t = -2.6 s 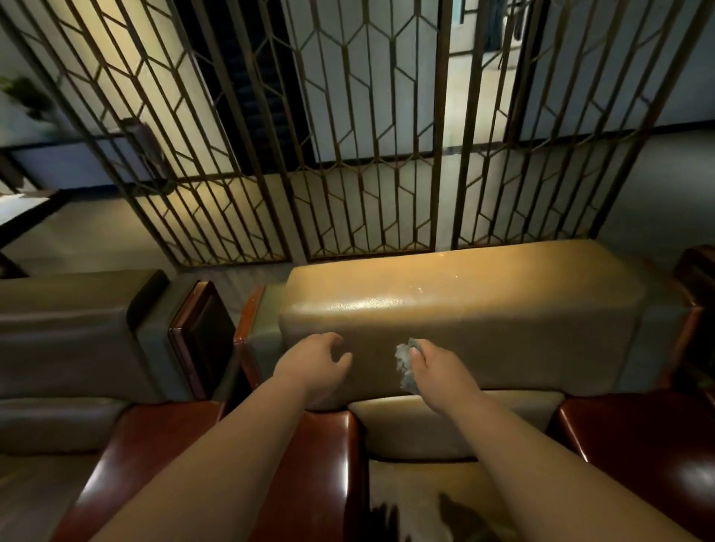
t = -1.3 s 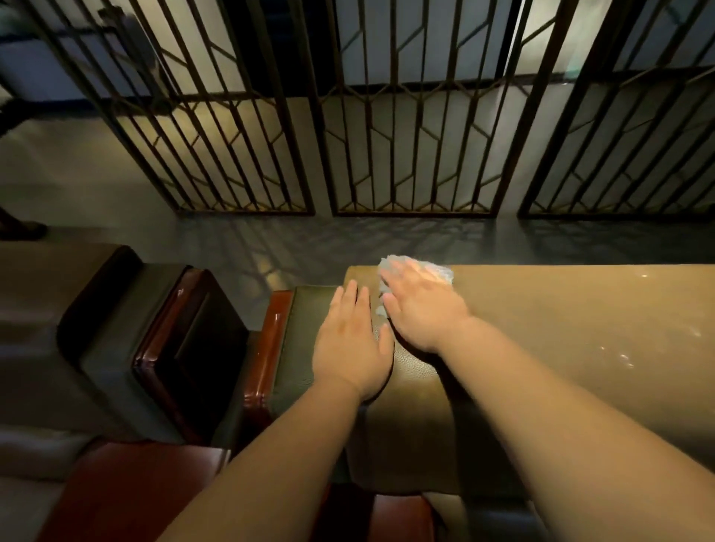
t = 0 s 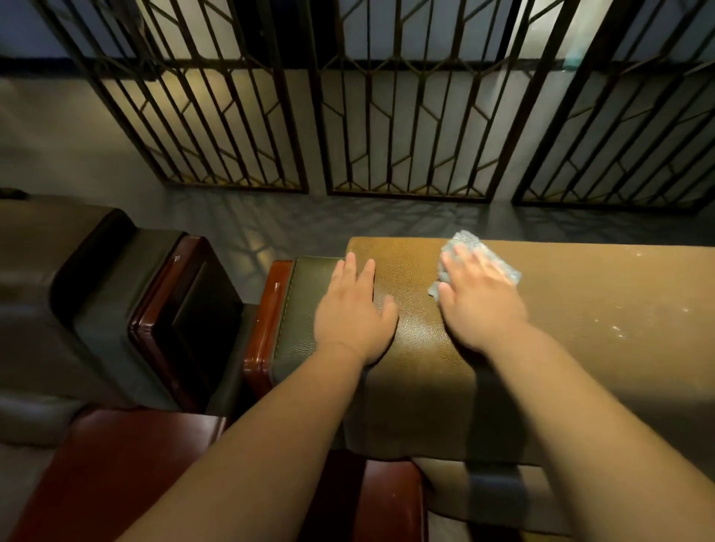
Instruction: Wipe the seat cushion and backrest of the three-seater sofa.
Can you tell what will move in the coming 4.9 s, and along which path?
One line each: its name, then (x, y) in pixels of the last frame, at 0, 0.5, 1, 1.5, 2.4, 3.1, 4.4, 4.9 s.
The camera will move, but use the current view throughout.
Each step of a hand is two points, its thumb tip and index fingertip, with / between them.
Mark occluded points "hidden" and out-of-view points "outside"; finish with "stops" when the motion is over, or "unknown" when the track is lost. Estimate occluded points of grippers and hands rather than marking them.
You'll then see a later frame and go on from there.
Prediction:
grey-blue cleaning cloth: (474, 255) (370, 269) (365, 289) (413, 295) (580, 293) (542, 251) (632, 306) outside
left hand: (386, 292)/(367, 256) (324, 330)/(306, 295) (311, 320)/(311, 289) (318, 321)/(313, 291) (461, 293)/(451, 261) (451, 293)/(436, 257) (464, 294)/(446, 262) (633, 307)/(608, 265)
right hand: (441, 280)/(444, 255) (339, 308)/(345, 274) (341, 336)/(344, 298) (376, 339)/(387, 301) (542, 326)/(553, 291) (537, 260)/(527, 236) (598, 351)/(582, 314) outside

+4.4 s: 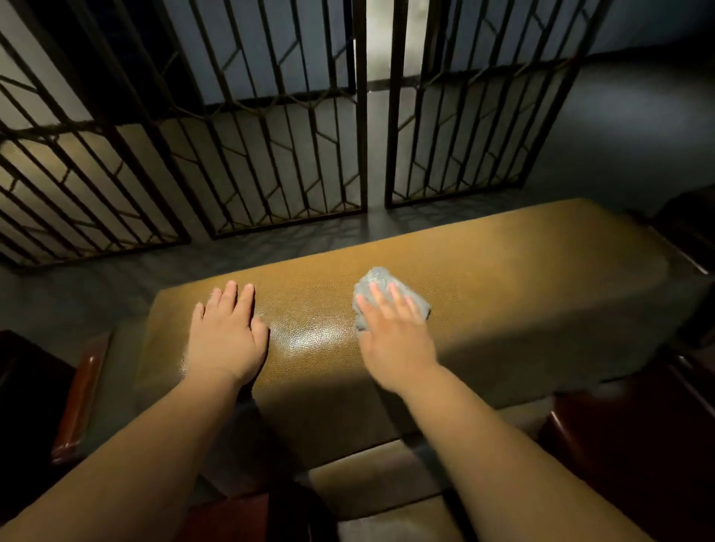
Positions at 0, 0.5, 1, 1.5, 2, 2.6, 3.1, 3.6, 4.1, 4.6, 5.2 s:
grey-blue cleaning cloth: (385, 288) (505, 261) (550, 255) (488, 227) (468, 220) (527, 272) (572, 202) (584, 216) (592, 286) (557, 334) (513, 342)
left hand: (255, 316)/(245, 290) (396, 287)/(379, 257) (391, 286)/(375, 259) (391, 286)/(375, 259) (391, 288)/(375, 261) (412, 266)/(383, 266) (507, 265)/(499, 236) (503, 266)/(492, 238) (505, 262)/(494, 236) (505, 261)/(495, 235) (534, 286)/(539, 268)
right hand: (364, 332)/(360, 304) (467, 284)/(475, 266) (517, 267)/(521, 256) (463, 241)/(459, 227) (449, 234)/(446, 233) (504, 306)/(499, 285) (549, 222)/(542, 218) (561, 228)/(566, 209) (571, 293)/(595, 282) (549, 328)/(572, 334) (494, 347)/(508, 340)

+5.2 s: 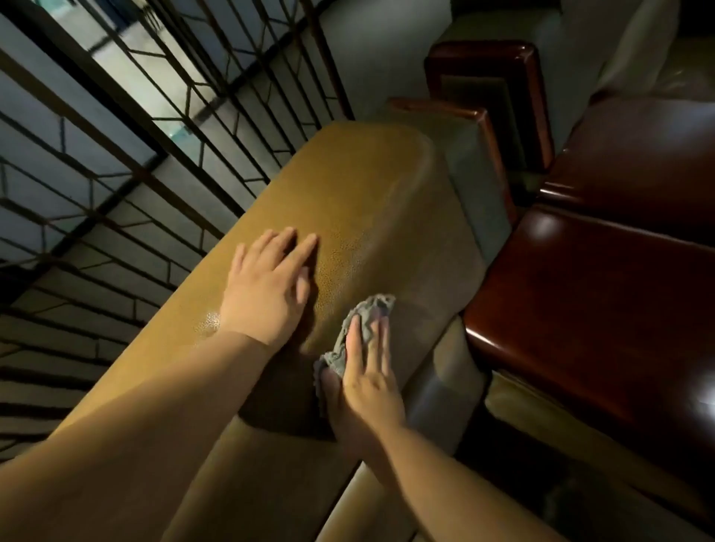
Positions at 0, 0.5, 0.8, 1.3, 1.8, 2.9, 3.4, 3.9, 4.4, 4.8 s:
grey-blue cleaning cloth: (357, 324) (403, 271) (434, 210) (477, 248) (474, 260) (370, 370) (338, 338) (327, 344) (380, 364) (406, 350)
left hand: (305, 267)/(310, 237) (381, 226)/(380, 179) (377, 227)/(387, 189) (401, 246)/(401, 188) (406, 245)/(403, 189) (407, 253)/(403, 195) (273, 413)/(289, 348) (253, 396)/(265, 341) (270, 407)/(273, 343) (271, 406)/(273, 343)
right hand: (335, 351)/(357, 322) (377, 293)/(402, 266) (423, 218)/(447, 190) (469, 245)/(487, 241) (466, 257)/(490, 259) (337, 384)/(377, 349) (320, 354)/(353, 313) (303, 359)/(335, 319) (363, 374)/(399, 347) (396, 354)/(428, 337)

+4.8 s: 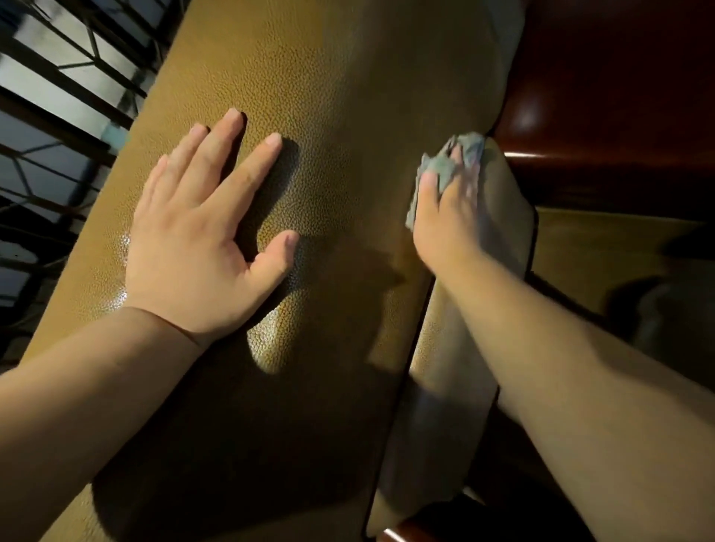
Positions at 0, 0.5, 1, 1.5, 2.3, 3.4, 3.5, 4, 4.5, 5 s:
grey-blue cleaning cloth: (442, 168) (412, 220) (315, 183) (243, 274) (239, 487) (395, 314) (375, 385) (291, 477) (212, 539) (356, 525)
left hand: (290, 226)/(265, 140) (284, 220)/(256, 132) (241, 250)/(243, 163) (140, 375)/(132, 291) (129, 409)/(117, 321) outside/(106, 452) outside/(105, 450) outside/(87, 455) outside/(28, 532) outside
right hand: (432, 170)/(466, 147) (389, 224)/(418, 200) (290, 213)/(332, 146) (213, 310)/(242, 233) outside/(227, 480) (373, 329)/(421, 296) (356, 413)/(404, 366) (256, 533)/(310, 442) outside/(252, 492) outside/(376, 499)

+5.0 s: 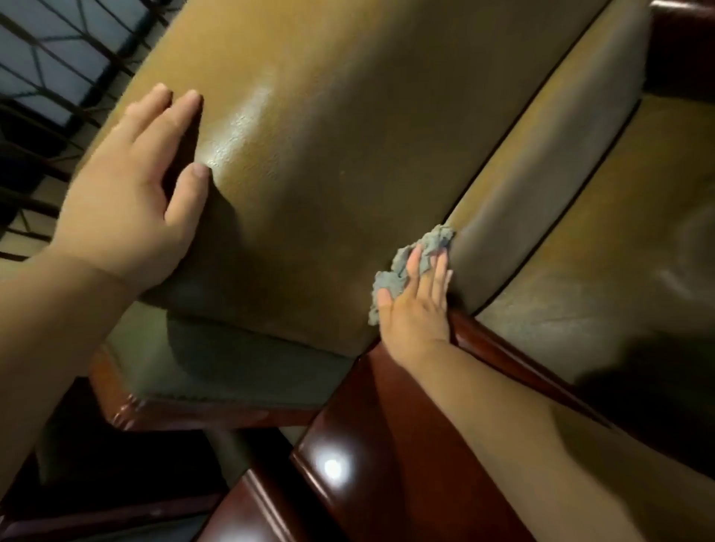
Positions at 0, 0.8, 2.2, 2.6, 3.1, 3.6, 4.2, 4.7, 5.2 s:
grey-blue cleaning cloth: (407, 263) (532, 186) (601, 103) (574, 151) (578, 174) (628, 42) (633, 62) (585, 170) (539, 225)
left hand: (207, 161)/(188, 80) (543, 158)/(558, 99) (530, 161)/(554, 99) (534, 168)/(548, 99) (533, 166)/(548, 95) (529, 169)/(546, 97) (533, 168)/(548, 97) (538, 167)/(550, 96) (552, 164)/(557, 93)
right hand: (387, 286)/(429, 249) (524, 181)/(542, 186) (596, 101)/(627, 84) (560, 152)/(569, 159) (567, 166)/(584, 161) (600, 59)/(624, 34) (621, 64)/(646, 53) (576, 165)/(597, 159) (529, 229)/(552, 218)

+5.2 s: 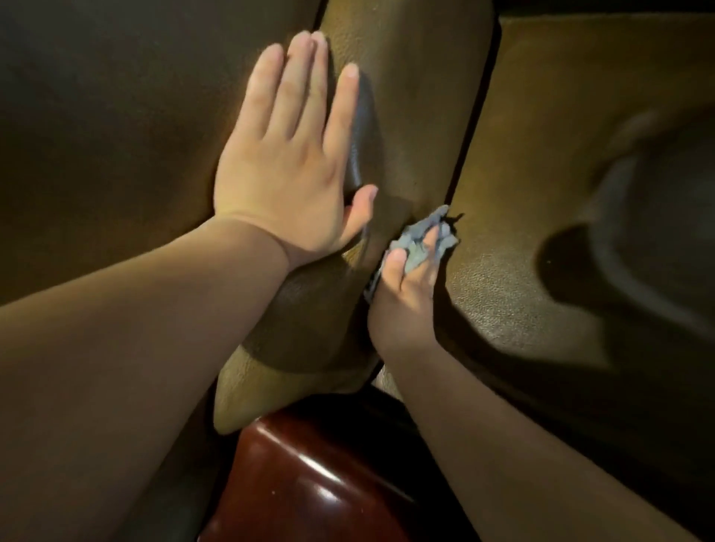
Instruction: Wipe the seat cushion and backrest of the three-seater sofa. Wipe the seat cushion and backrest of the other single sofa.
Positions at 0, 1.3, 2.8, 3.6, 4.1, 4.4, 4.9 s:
grey-blue cleaning cloth: (416, 244) (329, 212) hidden hidden hidden hidden hidden
left hand: (380, 173)/(342, 51) (272, 397)/(267, 337) unknown
right hand: (403, 255)/(431, 228) (299, 258)/(340, 201) unknown

